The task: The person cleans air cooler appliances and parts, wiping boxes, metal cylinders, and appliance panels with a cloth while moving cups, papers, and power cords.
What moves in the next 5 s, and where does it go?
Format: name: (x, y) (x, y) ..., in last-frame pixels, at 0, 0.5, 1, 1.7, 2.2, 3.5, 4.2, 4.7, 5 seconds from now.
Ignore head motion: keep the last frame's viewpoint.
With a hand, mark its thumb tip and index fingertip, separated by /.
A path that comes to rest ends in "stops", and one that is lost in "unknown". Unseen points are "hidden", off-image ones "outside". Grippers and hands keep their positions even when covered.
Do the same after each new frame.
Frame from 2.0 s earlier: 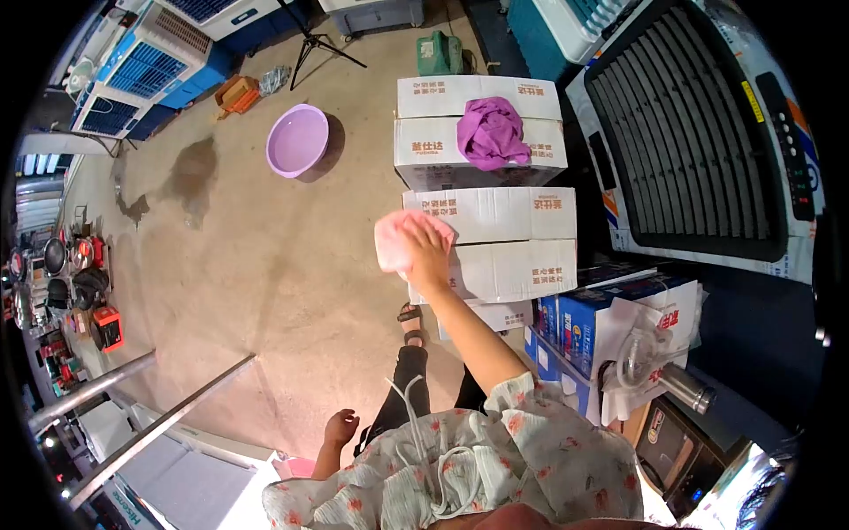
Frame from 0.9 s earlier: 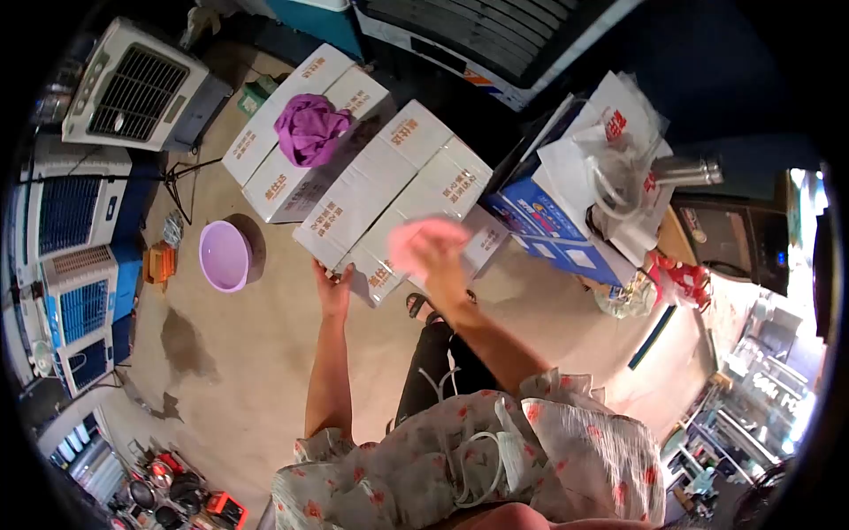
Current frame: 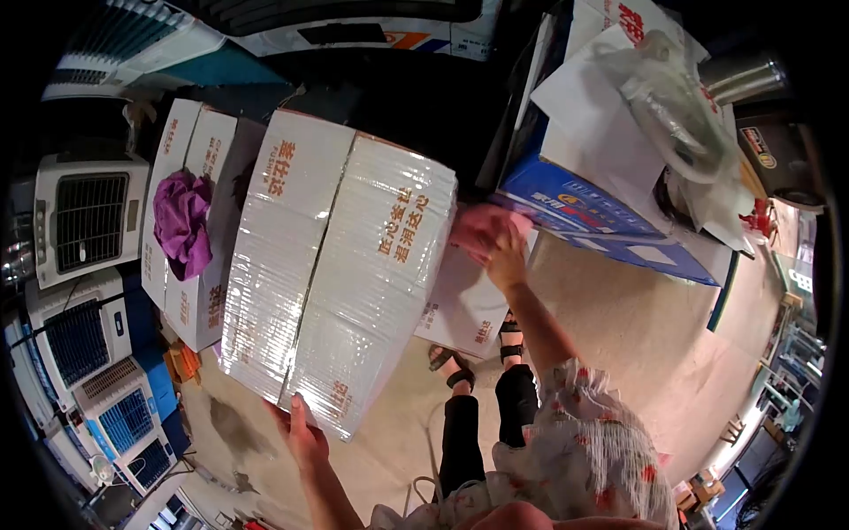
pink cleaning cloth: (486, 229) (470, 255) (517, 317) (294, 150) (342, 470) (173, 296) (131, 247) (130, 286) (164, 169)
purple cloth: (183, 221) (183, 221) (183, 221) (183, 221) (199, 210) (330, 357) stops
left hand: (294, 400)/(267, 379) (295, 400)/(269, 381) (297, 398)/(269, 379) (294, 403)/(265, 373) (176, 241)/(164, 211) (156, 315)/(135, 271) (152, 295)/(146, 272) (156, 314)/(155, 298) (147, 313)/(152, 287)
right hand: (481, 256)/(483, 234) (445, 278)/(449, 257) (522, 331)/(523, 315) (315, 206)/(290, 170) (345, 507)/(353, 472) (182, 305)/(168, 275) (132, 243)/(133, 216) (136, 290)/(124, 264) (165, 197)/(161, 163)

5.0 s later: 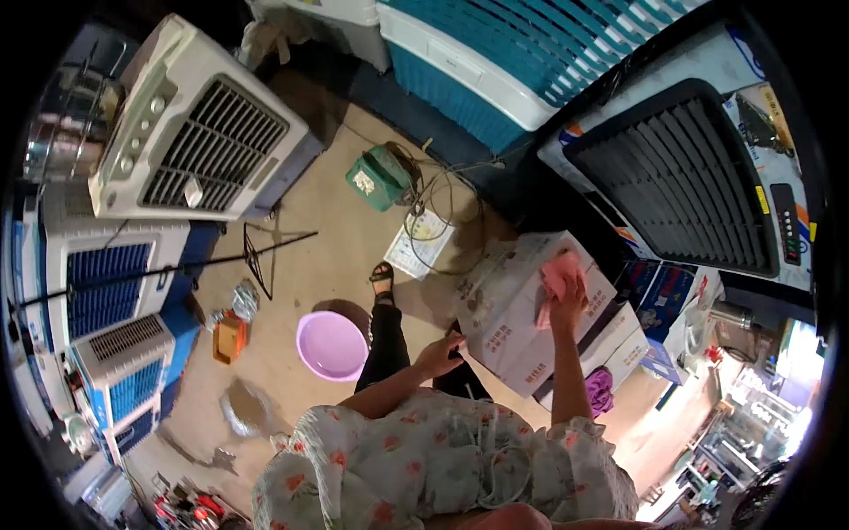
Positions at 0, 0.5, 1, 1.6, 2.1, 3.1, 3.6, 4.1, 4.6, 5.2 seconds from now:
pink cleaning cloth: (560, 278) (562, 274) (560, 274) (533, 336) (533, 335) (650, 296) (634, 311) hidden hidden hidden
red and gold paper cup: hidden hidden hidden hidden hidden hidden hidden hidden (639, 21) (714, 63)
left hand: (458, 360)/(461, 336) (295, 290)/(292, 280) (321, 281)/(319, 269) (420, 241)/(420, 227) (389, 218)/(386, 206) unknown
right hand: (551, 296)/(565, 276) (549, 287)/(567, 272) (542, 292)/(562, 277) (516, 353)/(535, 336) (518, 352)/(541, 335) (642, 298)/(657, 288) (632, 309)/(647, 302) unknown

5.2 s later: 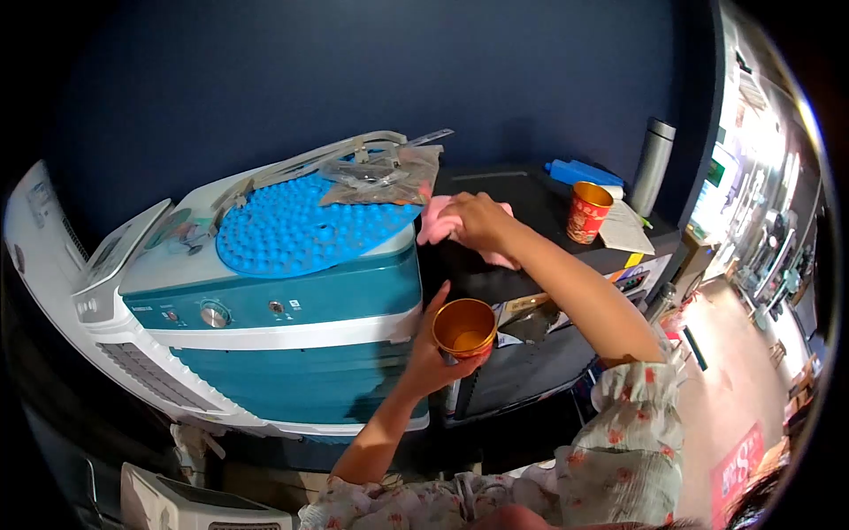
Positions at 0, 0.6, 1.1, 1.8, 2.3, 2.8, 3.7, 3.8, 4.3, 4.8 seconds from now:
pink cleaning cloth: (448, 223) (473, 213) (465, 195) (490, 241) (472, 179) (486, 182) (481, 216) (462, 223) (478, 266) (537, 326)
red and gold paper cup: (464, 331) (488, 334) (488, 338) (486, 330) (488, 335) (487, 331) (488, 326) (481, 327) (475, 330) (431, 400)
left hand: (484, 359)/(451, 292) (495, 347)/(474, 305) (492, 350)/(476, 310) (494, 345)/(474, 304) (490, 350)/(476, 305) (492, 350)/(473, 303) (490, 349)/(469, 292) (491, 350)/(465, 291) (493, 353)/(456, 281) (447, 422)/(429, 378)
right hand: (452, 234)/(442, 224) (434, 209)/(420, 202) (441, 184)/(444, 182) (499, 251)/(474, 233) (463, 190)/(451, 182) (471, 185)/(483, 192) (456, 209)/(431, 202) (480, 230)/(444, 221) (495, 270)/(467, 259) (552, 339)/(534, 315)

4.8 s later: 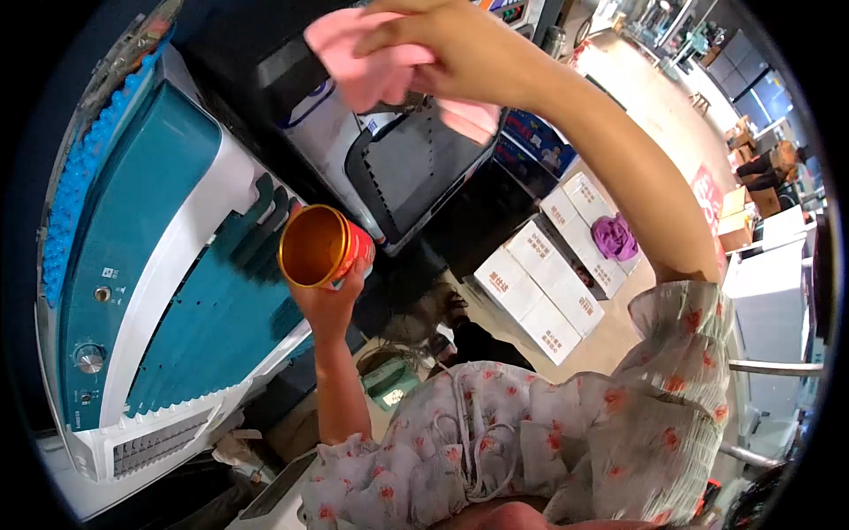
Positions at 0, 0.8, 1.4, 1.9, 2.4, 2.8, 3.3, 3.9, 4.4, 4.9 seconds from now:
pink cleaning cloth: (385, 64) (508, 117) (548, 103) (301, 28) (483, 83) (551, 78) outside outside outside outside
red and gold paper cup: (325, 248) (297, 239) outside outside outside stops
left hand: (360, 262)/(303, 223) (336, 247)/(275, 225) outside outside outside outside outside outside outside outside
right hand: (421, 72)/(369, 52) (548, 138)/(505, 110) (578, 130)/(546, 89) (340, 31)/(302, 19) (507, 106)/(480, 55) (563, 96)/(552, 48) outside outside outside outside

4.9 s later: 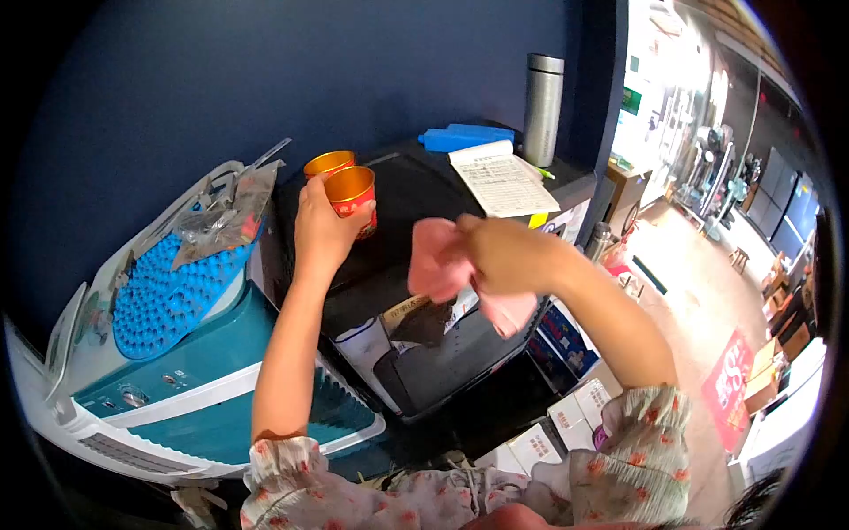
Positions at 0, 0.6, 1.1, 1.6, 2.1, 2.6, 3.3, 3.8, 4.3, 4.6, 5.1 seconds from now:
pink cleaning cloth: (452, 269) (564, 400) (574, 387) (595, 351) (500, 191) (389, 155) (388, 155) (363, 150) (400, 165) (448, 164) (504, 202)
white paper notepad: (503, 182) (503, 183) (496, 145) (447, 215) (436, 288) stops
left hand: (367, 205)/(325, 176) (482, 162)/(470, 150) (467, 108)/(455, 119) (442, 161)/(426, 168) (404, 250)/(391, 244) (404, 268)/(391, 254) (405, 275)/(391, 259) (399, 283)/(388, 263) (405, 277)/(388, 260) stops
right hand: (485, 281)/(454, 269) (573, 415)/(548, 391) (584, 407)/(562, 382) (589, 369)/(579, 337) (485, 212)/(466, 195) (403, 172)/(395, 159) (378, 166)/(375, 173) (385, 167)/(349, 169) (393, 185)/(397, 184) (503, 195)/(482, 197) (552, 240)/(517, 221)

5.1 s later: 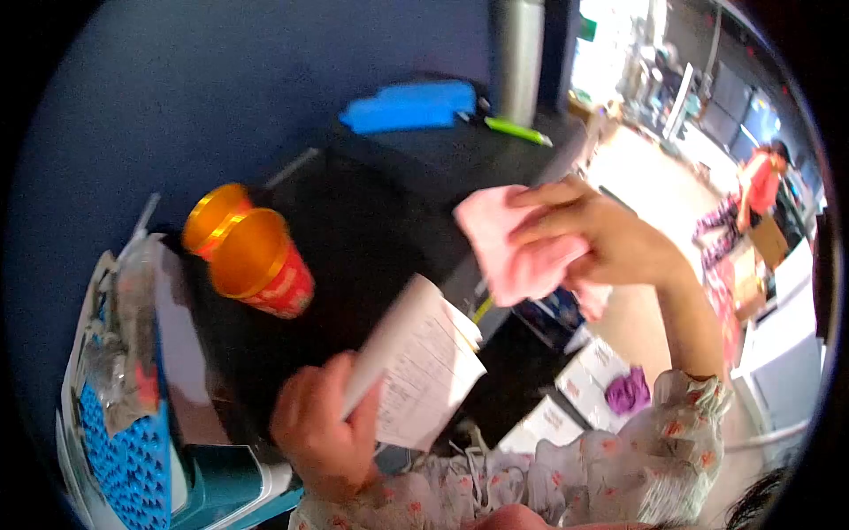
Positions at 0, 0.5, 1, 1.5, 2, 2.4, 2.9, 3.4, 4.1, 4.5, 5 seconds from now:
pink cleaning cloth: (520, 245) (606, 404) (603, 395) stops
white paper notepad: (418, 364) (431, 371) (428, 395) (407, 403) (407, 413) (421, 418) (427, 415) (466, 389) (417, 222) (434, 211) (471, 228)
blue plastic ice pack: (399, 115) (399, 115) (399, 115) (388, 111) (308, 205) (288, 246) stops
blue plastic ice pack: (430, 95) (430, 95) (430, 95) (404, 89) (332, 165) (328, 180) (311, 210) stops
left hand: (376, 374)/(344, 359) (365, 369)/(339, 356) (375, 376)/(348, 364) (379, 383)/(350, 361) (376, 385)/(351, 368) (375, 384)/(351, 373) (376, 384)/(350, 370) (399, 354)/(366, 330) (352, 355)/(313, 333) (479, 275)/(461, 250) (571, 325)/(570, 303)
right hand: (578, 264)/(525, 245) (600, 406)/(601, 394) (557, 172)/(555, 160) (411, 123)/(420, 70) (311, 221)/(346, 150) (325, 174)/(331, 154) (317, 173)/(313, 157) (489, 365)/(463, 317) (440, 179)/(457, 184) (520, 123)/(519, 110) (596, 244)/(594, 233)

